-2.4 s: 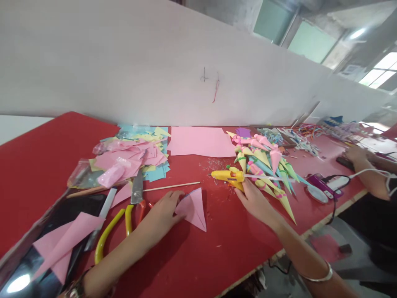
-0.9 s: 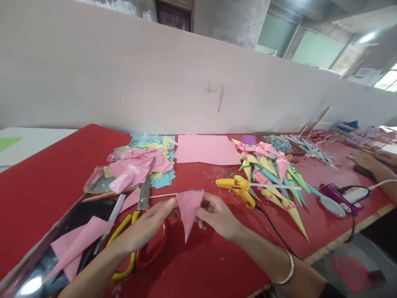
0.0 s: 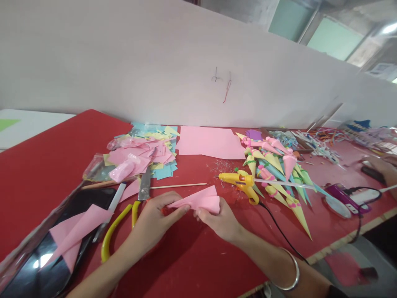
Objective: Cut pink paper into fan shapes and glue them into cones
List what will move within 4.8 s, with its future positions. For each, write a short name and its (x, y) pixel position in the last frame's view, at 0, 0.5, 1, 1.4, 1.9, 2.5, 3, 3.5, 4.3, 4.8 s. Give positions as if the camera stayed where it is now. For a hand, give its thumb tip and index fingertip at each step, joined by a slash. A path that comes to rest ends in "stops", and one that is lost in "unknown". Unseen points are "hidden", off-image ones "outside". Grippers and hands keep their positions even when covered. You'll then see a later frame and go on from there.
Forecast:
pink paper fan rolled into a cone: (201, 199) (198, 200) (199, 199) (200, 200) (201, 199) (200, 200) (199, 200) (200, 200) (194, 203) (196, 205)
left hand: (189, 205)/(184, 214) (194, 204)/(196, 207) (186, 199)/(186, 207) (182, 196)/(182, 208) (180, 196)/(179, 205) (177, 195)/(173, 206) (168, 192)/(170, 202) (176, 195)/(174, 208) (165, 194)/(174, 199) (187, 207)/(177, 223)
right hand: (197, 210)/(199, 218) (195, 206)/(196, 210) (199, 204)/(200, 211) (199, 204)/(202, 211) (200, 204)/(202, 211) (200, 204)/(202, 213) (200, 205)/(202, 212) (201, 201)/(203, 212) (199, 203)/(203, 214) (197, 205)/(205, 218)

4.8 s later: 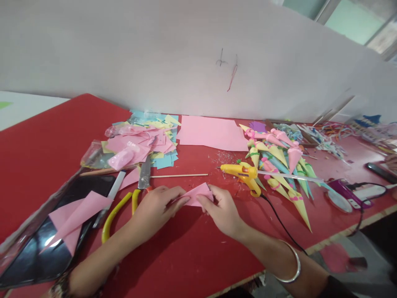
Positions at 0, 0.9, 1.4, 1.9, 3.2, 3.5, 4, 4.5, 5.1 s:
pink paper fan rolled into a cone: (196, 195) (194, 194) (194, 194) (197, 197) (197, 188) (197, 188) stops
left hand: (187, 197)/(176, 212) (171, 178)/(168, 197) (171, 182)/(181, 178) (191, 201)/(179, 217) (177, 193)/(171, 212) (175, 190)/(169, 205) (171, 188)/(168, 201) (170, 185)/(167, 199) (168, 185)/(164, 198)
right hand: (197, 195)/(205, 208) (201, 193)/(208, 204) (197, 196)/(205, 205) (195, 199)/(196, 206) (208, 183)/(208, 200) (207, 184)/(208, 202) (206, 184)/(208, 201) (206, 185)/(206, 203) (205, 186)/(207, 206)

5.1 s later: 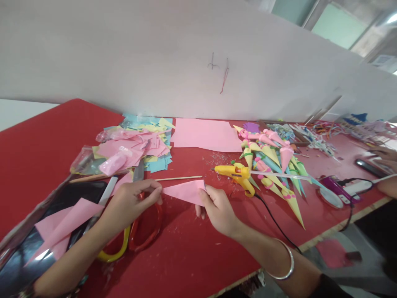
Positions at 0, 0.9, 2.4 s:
pink paper fan rolled into a cone: (187, 192) (185, 194) (89, 163)
scissors with yellow and red handles: (133, 203) (133, 203) (119, 210)
left hand: (161, 189)/(158, 202) (154, 192)/(157, 198) (103, 175)/(94, 166)
right hand: (198, 189)/(200, 209) (196, 192)/(199, 211) (114, 232)/(130, 195)

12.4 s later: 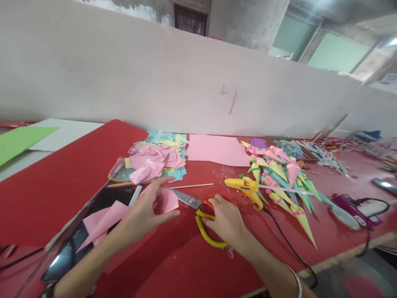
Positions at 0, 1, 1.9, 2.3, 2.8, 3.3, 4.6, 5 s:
pink paper fan rolled into a cone: (166, 201) (184, 210) (187, 219) (195, 233) (193, 222) (191, 224) (186, 209) (188, 213)
scissors with yellow and red handles: (202, 211) (201, 201) stops
left hand: (176, 206)/(173, 182) (186, 217)/(183, 184) (185, 224)/(197, 201) (184, 231)/(207, 219) (179, 223)/(196, 203) (173, 218)/(188, 214) (172, 213)/(180, 208) (171, 222)/(182, 209)
right hand: (204, 215)/(208, 208) (199, 215)/(186, 201) (196, 224)/(189, 218) (187, 249)/(178, 229) (188, 230)/(182, 212) (186, 239)/(185, 216) (197, 232)/(174, 214) (207, 215)/(177, 242)

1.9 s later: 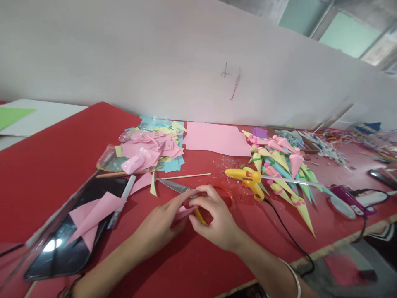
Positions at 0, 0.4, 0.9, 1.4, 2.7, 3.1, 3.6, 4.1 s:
pink paper fan rolled into a cone: (184, 212) (193, 225) (190, 214) (188, 216) (183, 202) (186, 207) (186, 217) (187, 218)
left hand: (182, 216)/(195, 192) (181, 223)/(206, 211) (175, 215)/(193, 195) (169, 210)/(185, 205) (167, 207)/(176, 201) (167, 217)/(178, 202) (169, 227)/(181, 214) (166, 228)/(178, 223)
right hand: (194, 217)/(186, 210) (184, 241)/(175, 221) (186, 223)/(179, 204) (184, 232)/(182, 208) (196, 229)/(170, 207) (207, 209)/(173, 238) (201, 241)/(163, 240) (196, 264)/(159, 241)

